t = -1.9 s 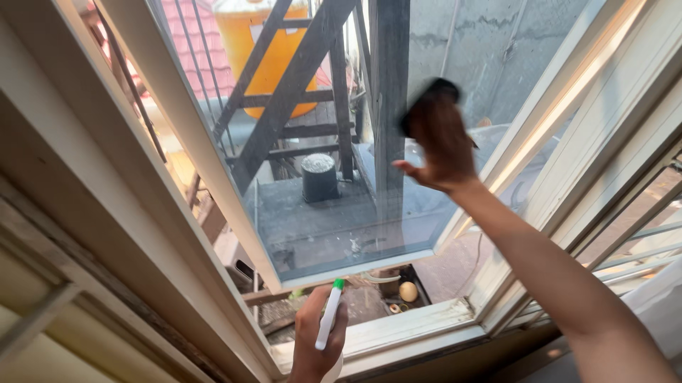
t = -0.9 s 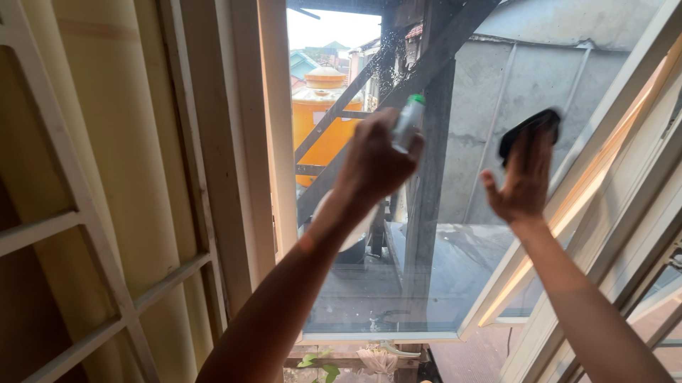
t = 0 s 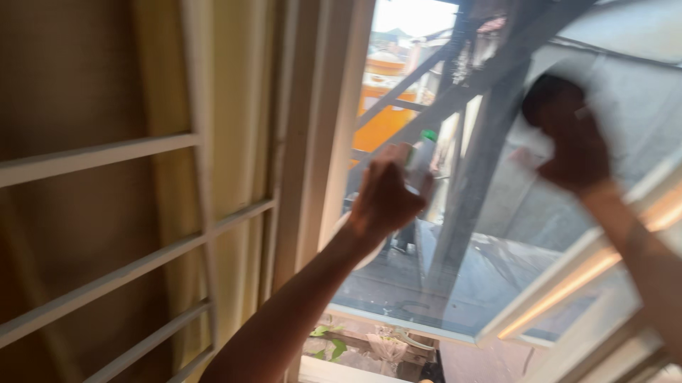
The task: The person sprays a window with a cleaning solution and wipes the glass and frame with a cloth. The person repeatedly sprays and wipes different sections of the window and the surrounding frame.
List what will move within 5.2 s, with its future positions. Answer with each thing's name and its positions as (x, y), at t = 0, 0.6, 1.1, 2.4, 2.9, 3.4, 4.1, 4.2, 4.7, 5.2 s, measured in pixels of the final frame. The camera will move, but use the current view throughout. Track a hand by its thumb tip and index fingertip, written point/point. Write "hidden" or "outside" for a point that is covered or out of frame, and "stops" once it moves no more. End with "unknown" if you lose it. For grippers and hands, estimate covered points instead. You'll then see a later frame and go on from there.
white spray bottle with green nozzle: (400, 191) (337, 217) (301, 234) (413, 286) (430, 347) (454, 365) (487, 345) (490, 338) (482, 309) (471, 308)
yellow-green and black cloth: (554, 101) (447, 117) (360, 92) (486, 178) (582, 240) (596, 311) (560, 337) (578, 320) (524, 325) (602, 284)
left hand: (428, 171)/(415, 159) (358, 189)/(349, 185) (318, 207)/(309, 204) (438, 272)/(434, 264) (447, 333)/(446, 325) (469, 358)/(467, 352) (501, 344)/(499, 340) (503, 338)/(502, 334) (495, 313)/(495, 312) (483, 313)/(484, 313)
right hand: (511, 150)/(529, 105) (424, 166)/(428, 120) (345, 148)/(351, 108) (438, 206)/(475, 176) (532, 249)/(570, 242) (578, 306)/(596, 307) (553, 339)/(567, 334) (573, 319)/(591, 318) (515, 325)/(522, 320) (584, 287)/(598, 283)

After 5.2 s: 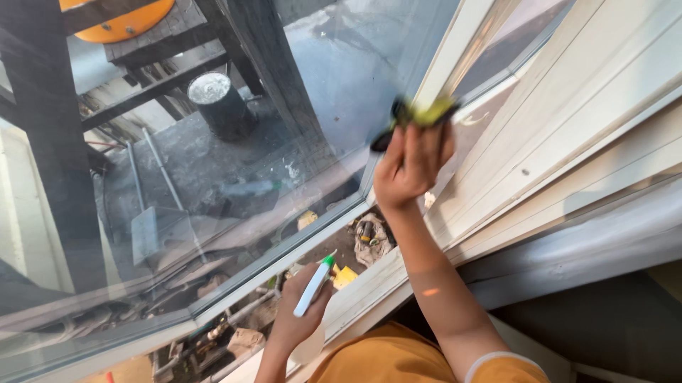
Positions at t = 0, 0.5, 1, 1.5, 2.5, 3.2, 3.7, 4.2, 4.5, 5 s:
white spray bottle with green nozzle: (312, 298) (299, 310) (313, 303) (314, 299) (322, 284) (314, 286) (310, 294) (319, 333) (326, 364) outside
yellow-green and black cloth: (416, 118) (393, 136) (407, 152) (360, 157) (363, 167) (365, 161) (357, 157) (385, 168) (371, 207) (361, 210)
left hand: (329, 286)/(330, 277) (319, 297)/(318, 290) (330, 286)/(329, 279) (331, 284)/(332, 277) (338, 271)/(339, 265) (332, 272)/(333, 268) (328, 281)/(329, 275) (336, 312)/(338, 308) (338, 341)/(340, 336) outside/(338, 376)
right hand: (400, 138)/(412, 127) (378, 154)/(395, 125) (386, 163)/(405, 140) (340, 196)/(358, 161) (357, 189)/(368, 158) (356, 187)/(373, 152) (349, 188)/(370, 151) (369, 190)/(386, 165) (358, 220)/(362, 204) (360, 206)/(366, 193)

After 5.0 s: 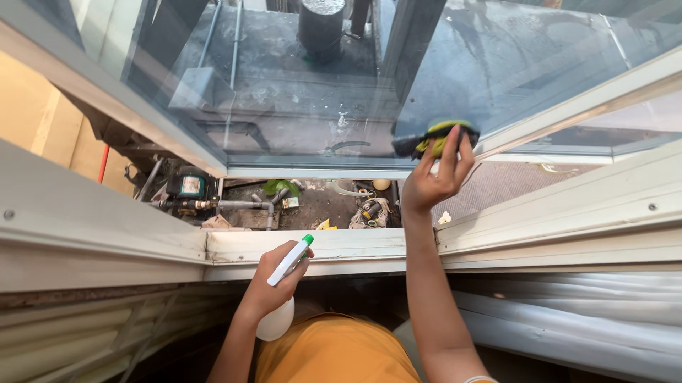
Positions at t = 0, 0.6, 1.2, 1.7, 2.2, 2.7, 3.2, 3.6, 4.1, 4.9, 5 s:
white spray bottle with green nozzle: (286, 277) (242, 282) (166, 279) (178, 278) (254, 267) (237, 235) (204, 292) (137, 345) (88, 376) (92, 362) (92, 360)
yellow-green and black cloth: (436, 139) (401, 138) (357, 123) (380, 114) (412, 80) (418, 108) (328, 121) (312, 169) (218, 175) (279, 144) (283, 81)
left hand: (305, 262)/(310, 260) (261, 265)/(267, 259) (190, 266)/(197, 259) (199, 262)/(205, 256) (267, 245)/(269, 238) (246, 219)/(241, 212) (218, 270)/(215, 261) (158, 322)/(159, 314) (109, 357)/(110, 347) (110, 341)/(114, 332) (108, 340)/(112, 331)
right hand: (435, 137)/(457, 124) (416, 132)/(423, 120) (338, 130)/(378, 127) (362, 115)/(398, 110) (397, 92)/(421, 70) (406, 124)/(438, 101) (328, 126)/(345, 125) (314, 163)/(324, 169) (221, 178)/(227, 167) (263, 156)/(303, 146) (252, 110)/(284, 99)

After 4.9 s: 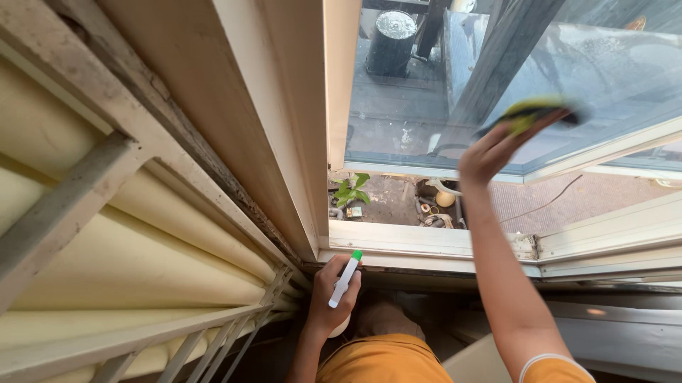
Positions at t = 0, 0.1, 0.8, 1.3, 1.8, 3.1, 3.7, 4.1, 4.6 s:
white spray bottle with green nozzle: (343, 287) (343, 286) (341, 295) (345, 298) (348, 298) (392, 282) (451, 234) (481, 213) (484, 189)
yellow-green and black cloth: (531, 115) (593, 57) (629, 70) (579, 123) (391, 126) (453, 111) (572, 131) (559, 150) (540, 165)
left hand: (358, 271)/(359, 265) (356, 271)/(357, 264) (354, 278)/(356, 272) (359, 279)/(360, 274) (361, 281)/(363, 276) (406, 267)/(408, 261) (466, 230)/(468, 225) (497, 214)/(499, 214) (500, 191)/(502, 189)
right hand: (511, 125)/(555, 117) (536, 82)/(582, 72) (567, 100)/(620, 94) (573, 122)/(609, 112) (388, 135)/(388, 123) (461, 133)/(474, 117) (556, 139)/(585, 135) (567, 153)/(563, 150) (533, 177)/(540, 167)

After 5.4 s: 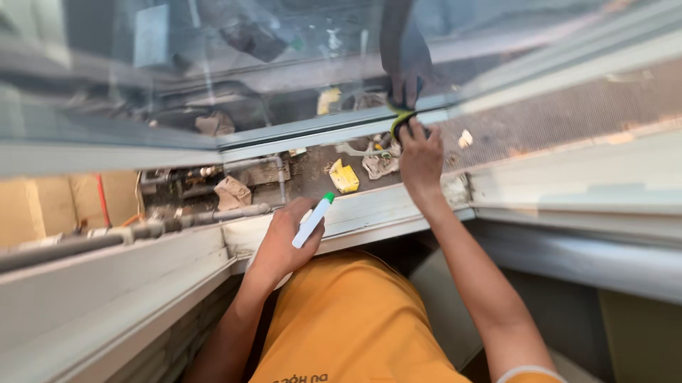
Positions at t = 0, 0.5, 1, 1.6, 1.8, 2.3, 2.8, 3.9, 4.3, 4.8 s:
white spray bottle with green nozzle: (309, 229) (265, 270) (280, 275) (338, 268) (349, 265) (341, 263) (293, 278) outside outside outside
yellow-green and black cloth: (403, 124) (252, 160) (310, 147) (387, 215) (384, 221) (388, 220) (370, 201) (290, 255) (245, 266) (371, 340)
left hand: (321, 224)/(321, 205) (276, 261)/(274, 246) (291, 267)/(289, 255) (352, 268)/(351, 252) (362, 267)/(358, 248) (354, 264)/(348, 247) (305, 277)/(297, 266) outside/(274, 376) outside outside
right hand: (409, 142)/(404, 124) (266, 176)/(252, 162) (320, 163)/(314, 153) (406, 200)/(380, 196) (400, 211)/(376, 203) (393, 219)/(388, 205) (377, 212)/(369, 207) (304, 262)/(291, 261) (258, 272)/(252, 273) (370, 332)/(360, 321)

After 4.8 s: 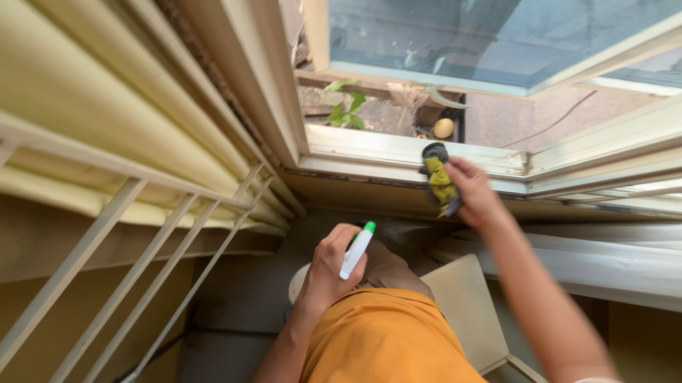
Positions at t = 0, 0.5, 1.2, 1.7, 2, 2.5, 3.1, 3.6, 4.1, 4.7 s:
white spray bottle with green nozzle: (348, 256) (422, 214) (472, 141) (431, 120) (408, 124) (378, 120) (330, 115) (343, 118) (340, 124) (333, 149)
yellow-green and black cloth: (440, 180) (454, 167) outside outside outside outside outside outside outside outside
left hand: (359, 249)/(361, 234) (438, 205)/(438, 189) (484, 129)/(482, 120) (445, 112)/(445, 103) (423, 116)/(424, 109) (394, 111)/(394, 105) (343, 104)/(344, 92) (358, 108)/(360, 100) (354, 111)/(354, 104) (345, 135)/(348, 122)
right hand: (445, 168)/(437, 161) (476, 174)/(464, 144) outside (547, 3)/outside outside outside outside outside outside outside

